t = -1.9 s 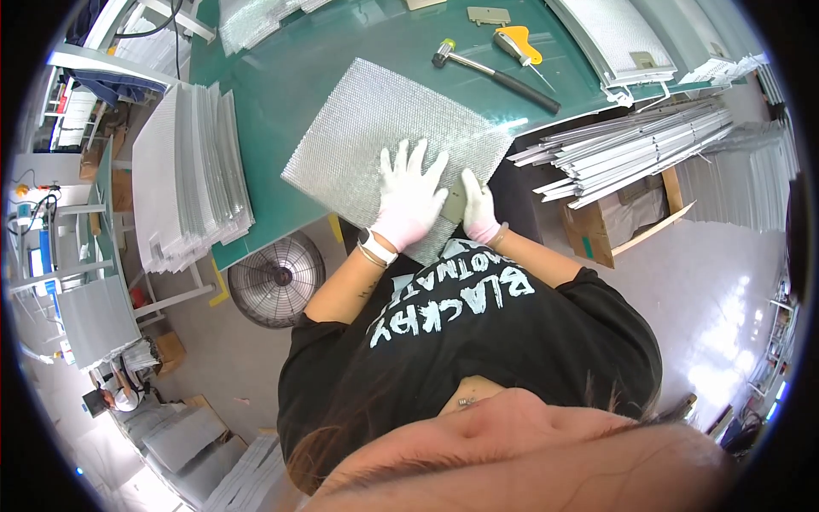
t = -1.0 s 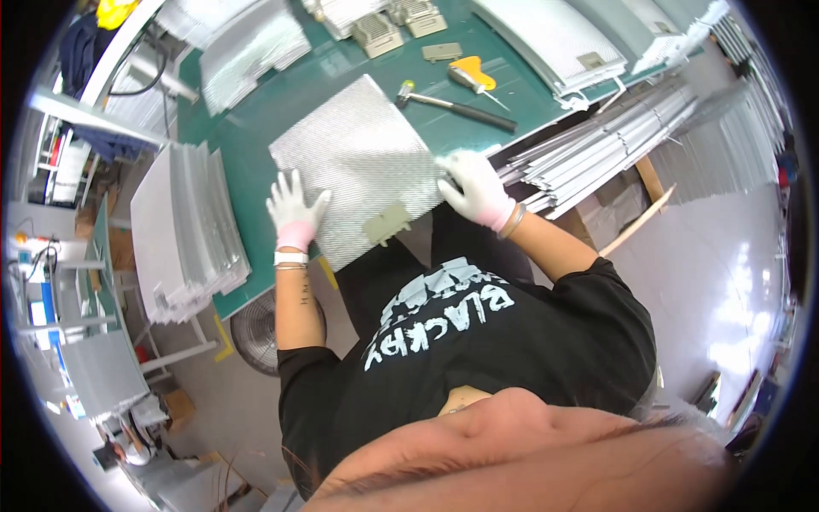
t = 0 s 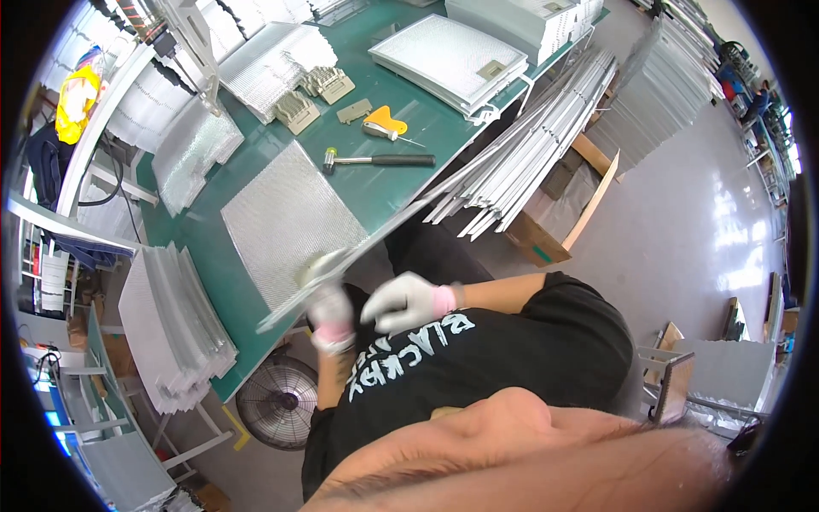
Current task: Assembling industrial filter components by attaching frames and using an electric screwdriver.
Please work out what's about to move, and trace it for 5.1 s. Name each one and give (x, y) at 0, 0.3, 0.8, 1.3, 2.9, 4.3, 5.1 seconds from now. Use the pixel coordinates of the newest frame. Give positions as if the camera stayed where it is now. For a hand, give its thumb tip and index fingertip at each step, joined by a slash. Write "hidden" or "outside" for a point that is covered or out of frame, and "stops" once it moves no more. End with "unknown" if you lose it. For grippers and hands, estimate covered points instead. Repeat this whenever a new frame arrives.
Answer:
silver mesh filter panel with latch: (292, 228) (292, 228) (292, 228) (292, 228) (272, 231) (71, 183) (122, 102)
aluminum frame strip: (397, 224) (382, 310) (388, 237) (385, 239) (400, 247) (299, 294) (320, 244)
left hand: (305, 290)/(321, 271) (189, 408)/(216, 387) (327, 315)/(304, 307) (304, 227)/(324, 220) (261, 303)/(257, 292) (144, 328)/(121, 313) (159, 279)/(147, 267)
right hand: (385, 316)/(371, 309) (523, 139)/(507, 144) (334, 172)/(331, 179) (369, 228)/(357, 202) (326, 205)/(326, 203) (235, 148)/(237, 132) (283, 119)/(273, 93)

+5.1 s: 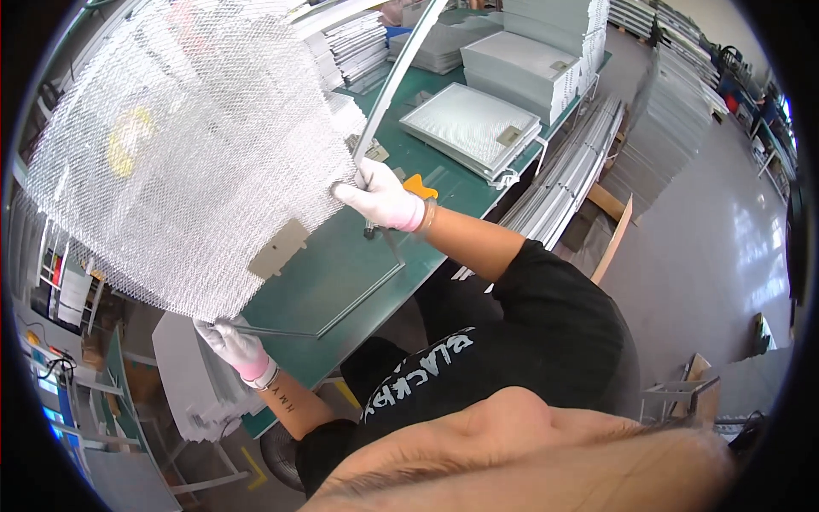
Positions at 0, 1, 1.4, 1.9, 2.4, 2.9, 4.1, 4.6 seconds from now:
silver mesh filter panel with latch: (192, 160) (232, 203) (280, 236) (282, 240) (313, 260) (313, 253) (332, 294) (400, 353)
aluminum frame strip: (365, 297) (360, 297) (352, 299) (338, 303) (353, 306) (355, 304) (377, 228) (374, 273)
left hand: (211, 319)/(200, 307) (264, 319)/(254, 308) (231, 310)/(221, 303) (249, 311)/(238, 309) (283, 313)/(270, 302) (336, 313)/(287, 333) (264, 376)/(273, 360) (380, 332)/(376, 300)
right hand: (334, 191)/(322, 168) (352, 236)/(347, 221) (343, 203)/(345, 195) (355, 206)/(350, 199) (371, 231)/(365, 215) (371, 274)/(387, 221) (382, 215)/(378, 212) (480, 287)/(448, 293)

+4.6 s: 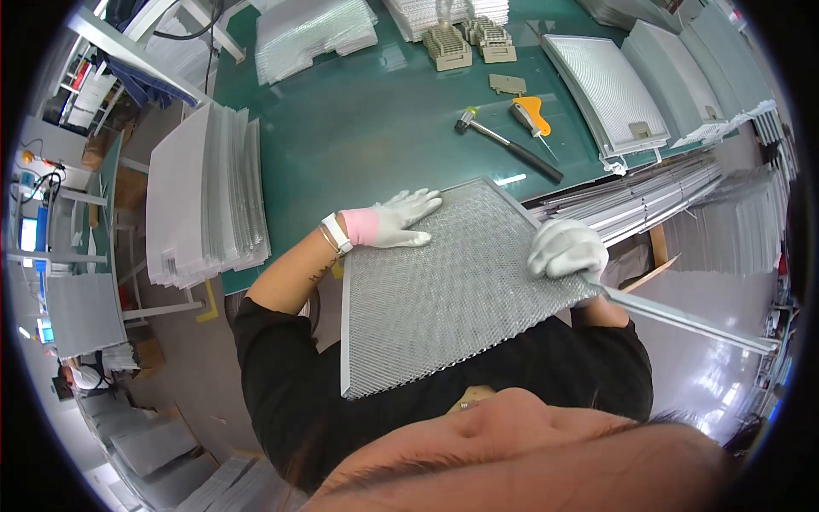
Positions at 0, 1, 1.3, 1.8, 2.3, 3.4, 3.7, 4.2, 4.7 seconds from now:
silver mesh filter panel with latch: (448, 288) (411, 151) (394, 129) (391, 126) (400, 141) (393, 155) (393, 165) (384, 149) (385, 153)
aluminum frame strip: (467, 183) (421, 199) (423, 198) (422, 196) (414, 197) (412, 216) (405, 223) stops
left hand: (427, 241)/(436, 200) (301, 179)/(294, 168) (349, 179)/(304, 159) (375, 202)/(329, 189) (280, 145)/(281, 145) (284, 147)/(279, 136) (300, 143)/(267, 129) (285, 119)/(247, 112) (277, 127)/(244, 113)
right hand: (592, 297)/(549, 270) (521, 100)/(519, 90) (505, 64)/(525, 83) (502, 60)/(521, 80) (511, 76)/(521, 73) (506, 84)/(456, 54) (451, 106)/(388, 93) (444, 83)/(375, 66) (435, 94)/(371, 76)

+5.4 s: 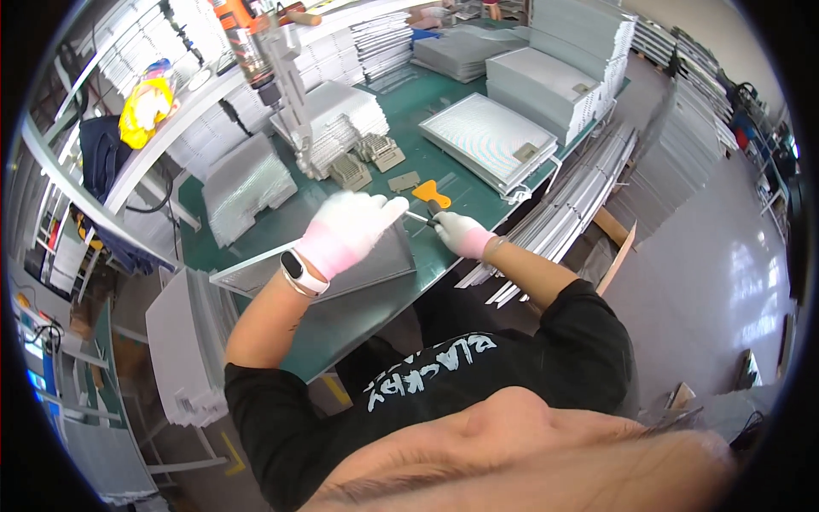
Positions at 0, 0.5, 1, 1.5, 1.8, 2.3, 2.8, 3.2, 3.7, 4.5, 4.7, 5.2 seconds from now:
silver mesh filter panel with latch: (339, 262) (316, 254) (306, 256) (295, 275) (295, 263) (296, 256) (295, 258) (290, 267) (291, 284) (403, 327) (405, 333) (412, 333)
aluminum frame strip: (243, 294) (247, 276) (246, 281) (237, 296) (234, 286) (236, 275) (237, 267) (237, 267) (282, 290) (385, 289) (387, 310) (391, 315)
black-handled mallet with yellow tip: (438, 224) (491, 106) (447, 183) (414, 242) stops
orange electric screwdriver with gray screw feeder: (256, 61) (256, 61) (256, 61) (256, 61) (278, 125) (300, 123) (293, 143) (306, 157) (303, 148) (320, 175) (321, 204) (332, 207)
left hand: (382, 220)/(391, 203) (405, 194)/(369, 151) (404, 196)/(370, 156) (394, 228)/(372, 205) (389, 208)/(372, 199) (382, 201)/(374, 200) (386, 203)/(380, 197) (389, 203)/(383, 200) (378, 302)/(369, 304) (379, 306)/(364, 307) (388, 318)/(373, 320) (393, 322)/(376, 323)
right hand: (440, 230)/(440, 223) (523, 162)/(506, 121) (500, 206)/(470, 178) (346, 114)/(347, 75) (264, 30)/(265, 6) (275, 33)/(278, 35) (274, 84)/(247, 83) (298, 98)/(265, 102) (282, 48)/(279, 46) (309, 132)/(275, 110) (322, 174)/(292, 131) (311, 184)/(301, 162)

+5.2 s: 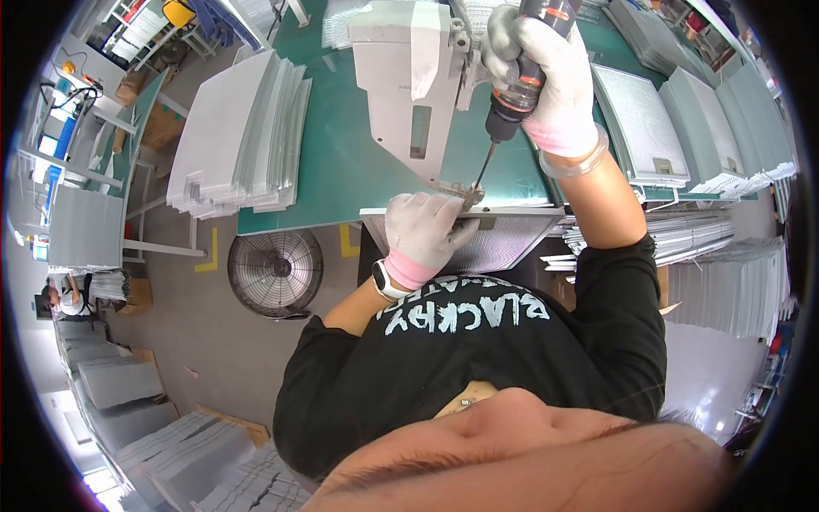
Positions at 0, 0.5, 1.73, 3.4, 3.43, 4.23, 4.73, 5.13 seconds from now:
silver mesh filter panel with latch: (484, 243) (486, 245) (464, 143) (643, 124) stops
aluminum frame strip: (476, 212) (479, 223) (481, 36) (664, 178) stops
orange electric screwdriver with gray screw feeder: (486, 70) (497, 107) (603, 4) outside stops
fine notched mesh sheet: hidden hidden hidden (218, 124) (217, 130) (222, 132) (219, 135) (345, 100)
left hand: (472, 220)/(458, 211) (476, 229)/(480, 209) (479, 39)/(457, 31) (223, 170)/(196, 168) (211, 168)/(188, 166) (228, 190)/(193, 182) (177, 178)/(160, 170) (363, 225)/(327, 183)
right hand: (531, 26)/(517, 1) (516, 104)/(487, 54) unknown

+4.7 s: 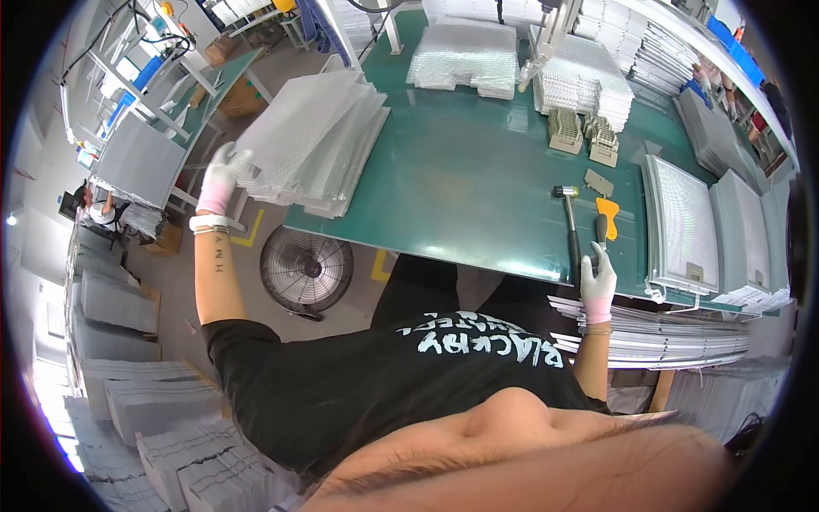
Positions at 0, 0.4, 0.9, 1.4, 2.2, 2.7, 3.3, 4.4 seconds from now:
fine notched mesh sheet: (294, 132) (414, 139) (464, 188) (464, 188) (462, 202) (465, 196) (463, 191) (477, 195)
shiny coarse notched mesh sheet: (463, 54) (463, 54) (463, 54) (464, 47) (459, 145) (459, 178) (461, 180) (478, 188)
left hand: (247, 156)/(232, 142) (397, 255)/(378, 209) (431, 141)/(423, 123) (440, 75)/(422, 57) (423, 203)/(398, 170) (423, 219)/(399, 190) (421, 218)/(397, 188) (431, 233)/(431, 197)
right hand: (586, 259)/(593, 244) (573, 241)/(583, 222) (499, 171)/(496, 153) (504, 69)/(505, 56) (511, 213)/(529, 179) (504, 226)/(519, 198) (504, 226)/(521, 200) (586, 77)/(598, 77)

